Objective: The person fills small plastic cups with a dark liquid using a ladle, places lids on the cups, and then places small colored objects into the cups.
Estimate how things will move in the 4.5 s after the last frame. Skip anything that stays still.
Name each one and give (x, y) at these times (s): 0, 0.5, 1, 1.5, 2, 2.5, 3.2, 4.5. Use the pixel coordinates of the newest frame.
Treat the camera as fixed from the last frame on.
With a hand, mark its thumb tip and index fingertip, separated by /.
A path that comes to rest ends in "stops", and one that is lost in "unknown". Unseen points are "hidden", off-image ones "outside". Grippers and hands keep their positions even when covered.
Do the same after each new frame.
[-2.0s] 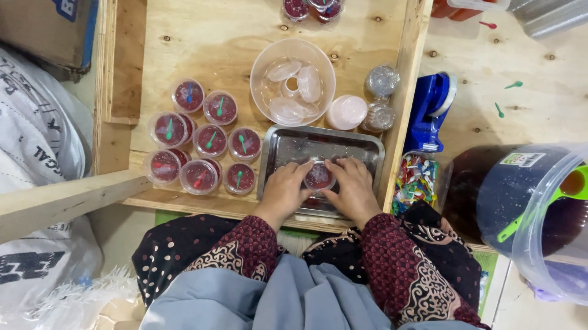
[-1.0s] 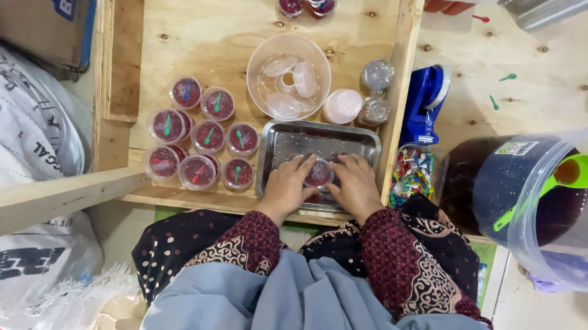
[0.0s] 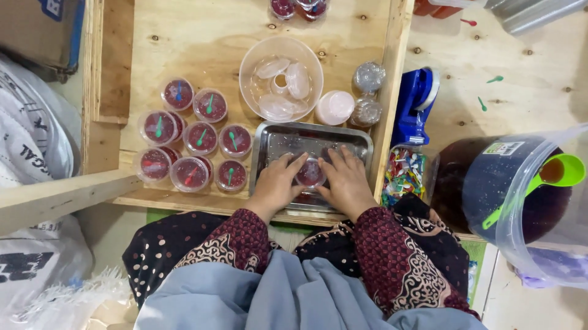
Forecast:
right hand: (319, 190)/(321, 162) (318, 190)/(317, 156) (316, 191)/(314, 160) (318, 185)/(318, 161) (318, 166)/(318, 170) (318, 165)/(319, 171) (313, 167)/(317, 173) (317, 188)/(315, 158)

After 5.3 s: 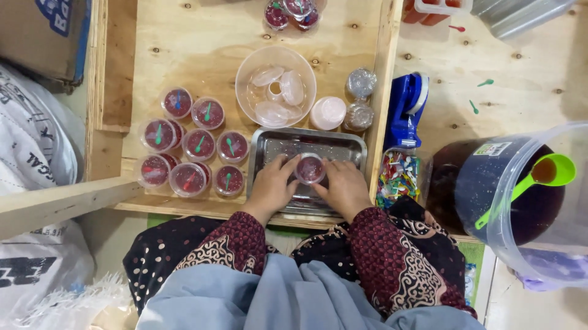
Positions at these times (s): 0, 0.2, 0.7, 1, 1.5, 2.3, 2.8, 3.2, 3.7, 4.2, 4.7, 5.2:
left hand: (297, 182)/(299, 156) (303, 190)/(301, 156) (304, 187)/(302, 156) (304, 184)/(303, 155) (301, 187)/(300, 160) (299, 187)/(303, 160) (302, 193)/(303, 161) (303, 192)/(302, 161) (304, 193)/(303, 161) (310, 192)/(298, 160) stops
right hand: (315, 185)/(324, 161) (317, 186)/(320, 156) (315, 186)/(317, 156) (315, 185)/(318, 157) (321, 183)/(319, 162) (316, 192)/(310, 162) (315, 193)/(311, 167) (314, 188)/(311, 172) (312, 181)/(313, 176) (320, 184)/(318, 174) stops

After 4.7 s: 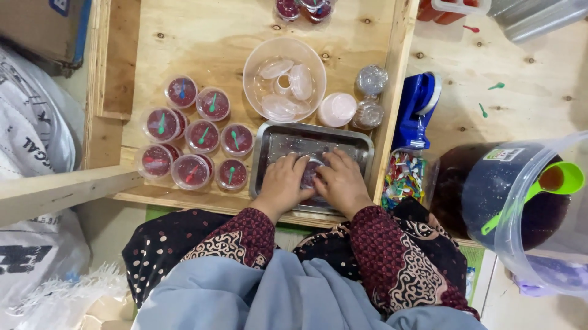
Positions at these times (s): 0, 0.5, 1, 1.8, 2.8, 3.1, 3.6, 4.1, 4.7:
left hand: (313, 192)/(306, 156) (315, 193)/(306, 158) (316, 193)/(307, 159) (314, 193)/(306, 159) (317, 194)/(313, 156) (310, 178)/(313, 168) (312, 176)/(309, 174) stops
right hand: (316, 180)/(319, 169) (319, 177)/(320, 169) (318, 178)/(319, 174) (317, 187)/(320, 182) (329, 172)/(329, 160) (325, 173)/(322, 162) (321, 173)/(319, 167) stops

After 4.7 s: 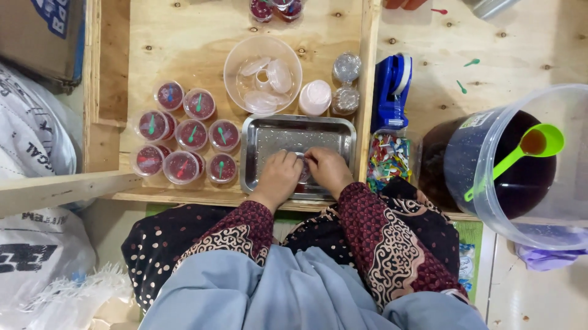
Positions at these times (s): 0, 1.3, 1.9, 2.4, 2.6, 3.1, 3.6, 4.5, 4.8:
small lidded plastic cup of dark red liquid: (302, 169) (298, 168) (297, 166) (293, 165) stops
left hand: (301, 163)/(299, 162) (292, 161)/(292, 161) (289, 162)/(288, 159) (294, 176)/(299, 166) (315, 202)/(320, 187) (357, 232)/(363, 223) (367, 220)/(372, 206) (363, 217)/(366, 205) (362, 218)/(362, 209)
right hand: (308, 161)/(306, 156) (308, 160)/(308, 156) (303, 162)/(301, 155) (305, 174)/(306, 170) (352, 174)/(353, 169) (390, 188)/(384, 181) (385, 171)/(383, 170) (370, 162)/(372, 161) (376, 159)/(378, 154)

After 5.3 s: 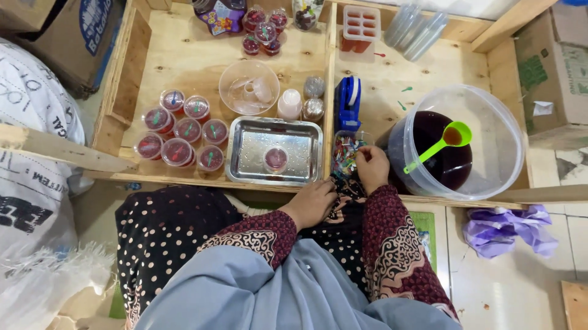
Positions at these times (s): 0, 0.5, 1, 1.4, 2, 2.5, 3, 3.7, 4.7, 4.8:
small lidded plastic cup of dark red liquid: (276, 159) (276, 159) (276, 159) (276, 159) (276, 159) (276, 159) (285, 152) stops
tiny yellow plastic spoon: hidden hidden (303, 177) (276, 151) (281, 153) (298, 147) (290, 150) stops
left hand: (335, 202)/(336, 194) (327, 217)/(332, 204) (293, 190)/(293, 171) (274, 157)/(275, 155) (284, 164)/(284, 168) (274, 158)/(278, 154) (275, 154)/(279, 149) (277, 156)/(279, 150) (282, 160)/(285, 149) (284, 159)/(286, 148)
right hand: (358, 155)/(360, 152) (365, 163)/(366, 159) (304, 181)/(304, 177) (278, 149)/(278, 142) (283, 155)/(280, 152) (300, 148)/(299, 147) (294, 152)/(294, 145) (291, 153)/(287, 152) (333, 128)/(339, 123) (357, 120)/(363, 116)

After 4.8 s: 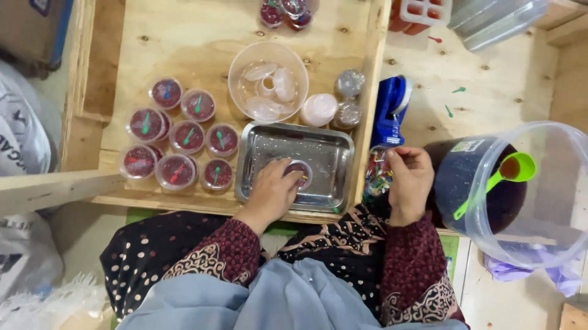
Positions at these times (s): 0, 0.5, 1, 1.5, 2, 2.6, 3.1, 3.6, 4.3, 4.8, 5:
piece of clear tape: hidden hidden (387, 128) (382, 140) (384, 142) (384, 145) (379, 146) (374, 148) (307, 161) stops
left hand: (298, 185)/(302, 173) (353, 202)/(366, 187) (380, 213)/(389, 196) (378, 210)/(385, 194) (379, 208)/(384, 193) (379, 209)/(383, 194) (378, 209)/(386, 199) (262, 195)/(264, 178) (283, 169)/(291, 160) (288, 165)/(288, 163) (290, 168)/(288, 163)
right hand: (391, 153)/(400, 150) (392, 143)/(395, 139) (386, 135)/(387, 136) (389, 134)/(388, 135) (390, 149)/(388, 151) (386, 150)/(384, 150) (382, 152)/(380, 154) (378, 153)/(378, 150) (311, 165)/(309, 159) (308, 171)/(307, 165) (305, 173)/(307, 166)

